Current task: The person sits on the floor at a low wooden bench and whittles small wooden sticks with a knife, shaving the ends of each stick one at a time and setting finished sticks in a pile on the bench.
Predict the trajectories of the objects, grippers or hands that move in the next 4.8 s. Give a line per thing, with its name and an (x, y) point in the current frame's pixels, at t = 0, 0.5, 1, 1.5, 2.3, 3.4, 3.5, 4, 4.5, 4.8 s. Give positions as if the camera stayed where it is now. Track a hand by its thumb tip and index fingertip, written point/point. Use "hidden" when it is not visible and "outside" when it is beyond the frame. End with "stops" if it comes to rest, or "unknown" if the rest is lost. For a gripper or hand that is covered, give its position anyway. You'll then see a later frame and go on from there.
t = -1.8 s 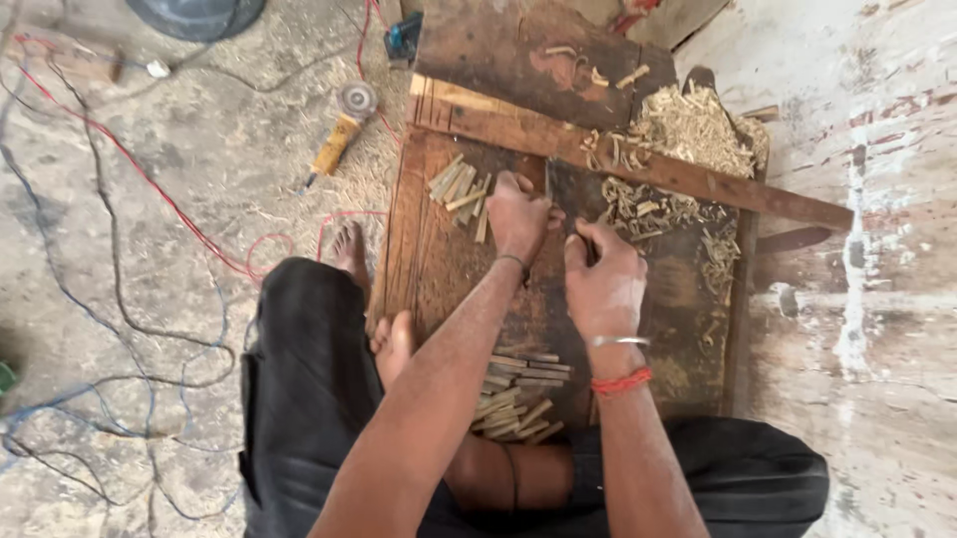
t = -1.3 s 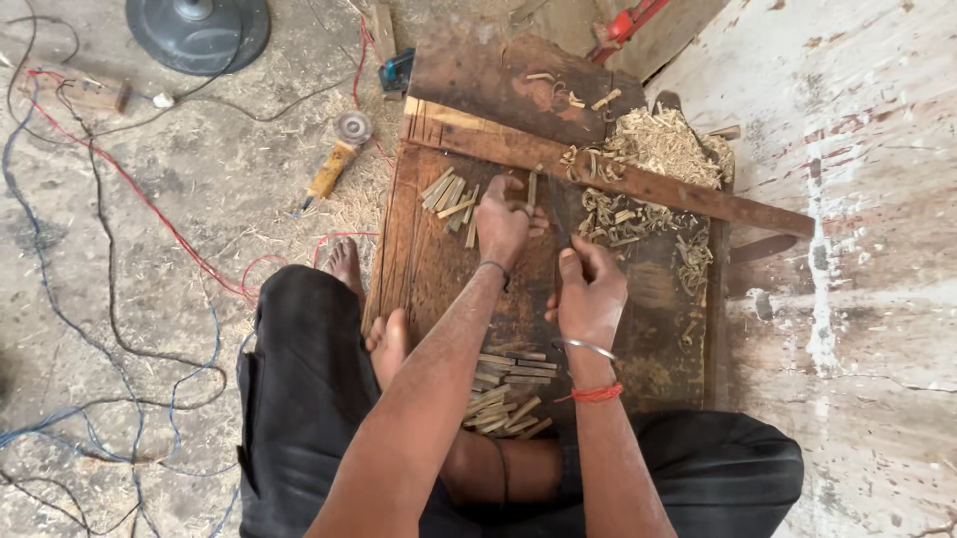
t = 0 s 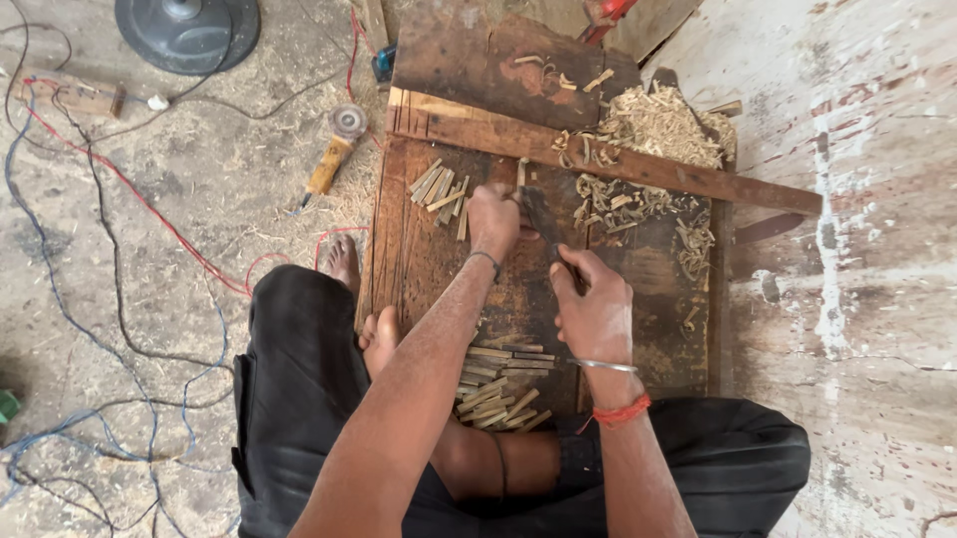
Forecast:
dark-bladed knife: (553, 250) (554, 255) (548, 256) (546, 234) (553, 244) (554, 249) (552, 256) (567, 224) (555, 257) (552, 228)
small wooden stick: (520, 182) (525, 189) (524, 187) (525, 190) stops
left hand: (517, 194)/(525, 194) (513, 206)/(516, 196) (513, 210)/(515, 197) (515, 209)/(513, 200) (524, 215)/(524, 207) (527, 209)/(533, 202) stops
right hand: (555, 268)/(558, 250) (558, 277)/(565, 261) (554, 275)/(560, 258) (551, 263)/(556, 249) (554, 267)/(560, 250) (552, 271)/(561, 256) (552, 266)/(561, 249) (561, 241)/(567, 226) (554, 279)/(563, 260) (550, 242)/(559, 227)

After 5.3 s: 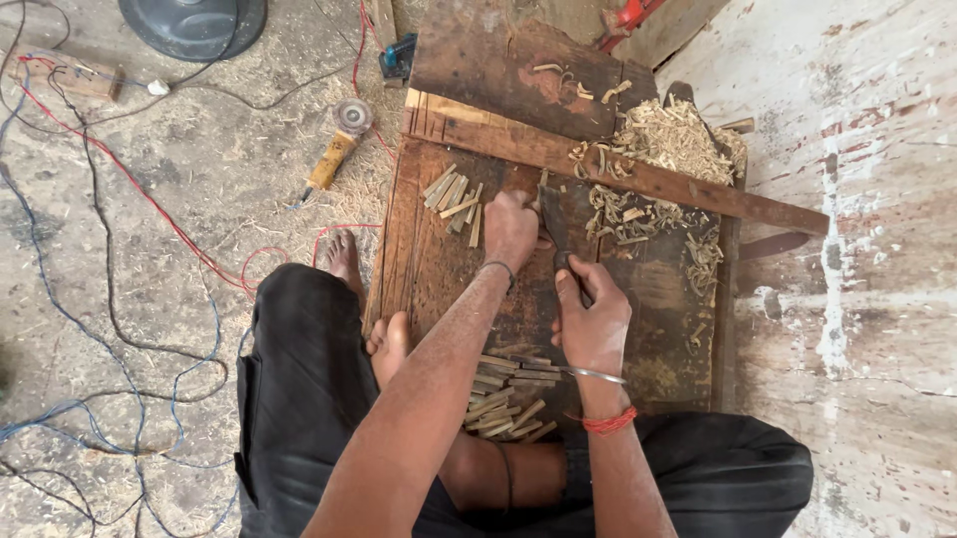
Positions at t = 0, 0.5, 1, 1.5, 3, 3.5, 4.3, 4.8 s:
dark-bladed knife: (561, 251) (560, 253) (569, 267) (568, 238) (564, 261) (561, 238) (563, 230) (556, 246)
right hand: (562, 272)/(564, 261) (565, 272)/(567, 261) (573, 287)/(575, 272) (561, 247)/(566, 239) (562, 273)/(565, 261) (562, 261)/(564, 254) (560, 242)/(565, 234) (563, 263)/(562, 253)

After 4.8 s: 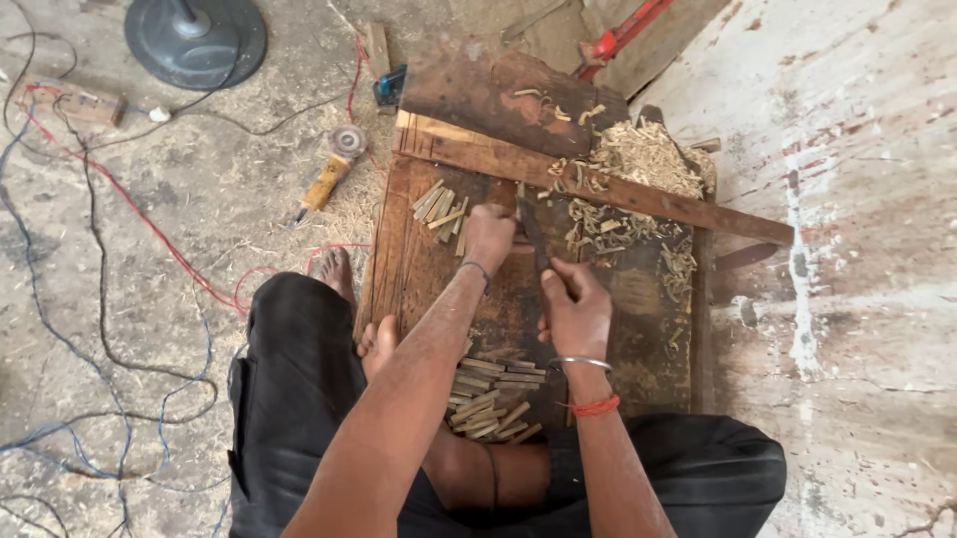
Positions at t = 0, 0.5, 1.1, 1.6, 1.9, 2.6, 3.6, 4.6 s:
dark-bladed knife: (541, 259) (541, 266) (545, 259) (546, 272) stops
left hand: (514, 218)/(521, 218) (509, 207)/(510, 210) (508, 214)/(507, 211) (512, 220)/(506, 214) (515, 227)/(506, 219) (511, 233)/(504, 223) (505, 230)/(499, 220) (515, 221)/(503, 214)
right hand: (548, 275)/(548, 265) (548, 279)/(549, 269) (551, 272)/(553, 262) (550, 290)/(550, 280) (546, 281)/(553, 268) (552, 287)/(557, 273) (556, 292)/(558, 289) (553, 276)/(557, 264)

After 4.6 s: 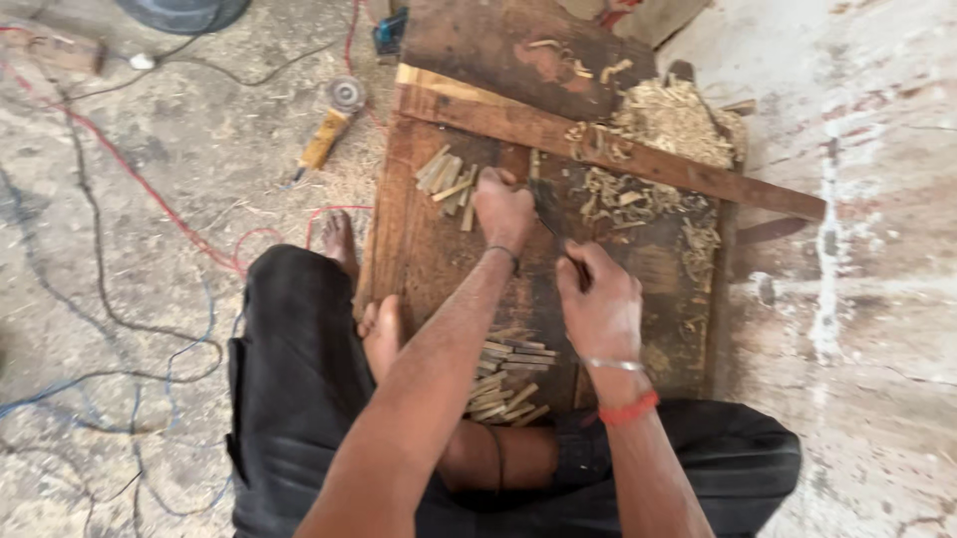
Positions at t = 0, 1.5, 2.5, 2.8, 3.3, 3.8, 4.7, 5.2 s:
dark-bladed knife: (562, 242) (561, 203) (582, 233) (565, 237) (559, 239) (556, 236) (558, 246) (558, 232)
small wooden stick: (534, 172) (532, 174) (506, 163) (426, 134) (434, 150) stops
small wooden stick: hidden hidden hidden hidden hidden hidden (500, 167) (524, 170)
left hand: (523, 186)/(512, 177) (526, 187)/(519, 172) (487, 170)/(489, 167) (409, 139)/(401, 129) (433, 199)/(437, 192) (502, 329)/(500, 315) (493, 174)/(486, 164) (520, 184)/(506, 178)
right hand: (563, 248)/(569, 235) (556, 218)/(558, 213) (595, 256)/(590, 244) (575, 258)/(572, 245) (571, 257)/(569, 244) (564, 259)/(565, 247) (566, 266)/(566, 253) (563, 255)/(563, 244)

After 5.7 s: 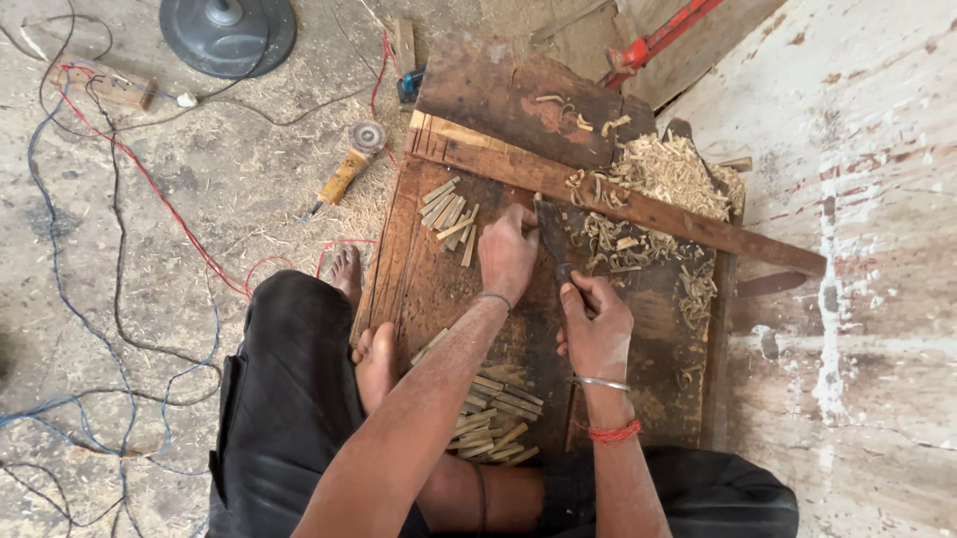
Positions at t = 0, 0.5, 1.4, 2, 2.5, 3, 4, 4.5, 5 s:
dark-bladed knife: (561, 266) (565, 286) (559, 292) (556, 287) (556, 289) (562, 288) (558, 261) (567, 287) (565, 264)
left hand: (537, 227)/(528, 220) (538, 234)/(525, 227) (525, 235)/(512, 230) (518, 237)/(510, 228) (519, 241)/(512, 230) (525, 235)/(516, 227) (522, 230)/(513, 219) (525, 238)/(515, 228) (530, 239)/(520, 230)
right hand: (566, 287)/(565, 279) (570, 312)/(575, 293) (561, 316)/(571, 301) (559, 312)/(567, 298) (559, 309)/(567, 295) (563, 307)/(568, 294) (560, 286)/(569, 277) (565, 303)/(570, 291) (562, 281)/(565, 274)

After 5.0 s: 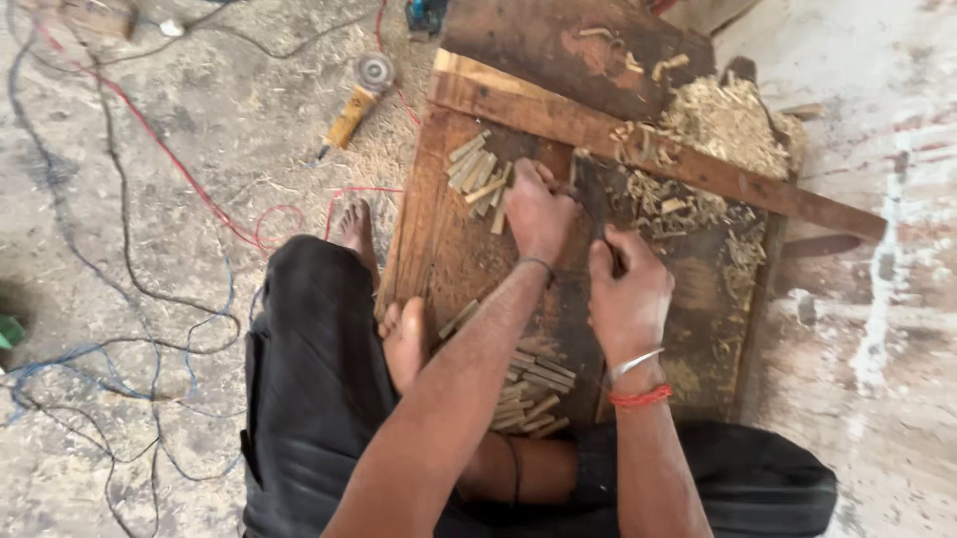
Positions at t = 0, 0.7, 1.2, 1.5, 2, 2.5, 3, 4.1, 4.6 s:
dark-bladed knife: (600, 226) (595, 251) (635, 245) (594, 240) (597, 235) (592, 240) (599, 219) (596, 219) (590, 233)
right hand: (596, 245)/(598, 236) (593, 276)/(600, 260) (631, 270)/(637, 252) (592, 264)/(600, 241) (599, 236)/(607, 229) (595, 266)/(597, 250) (594, 245)/(604, 230) stops

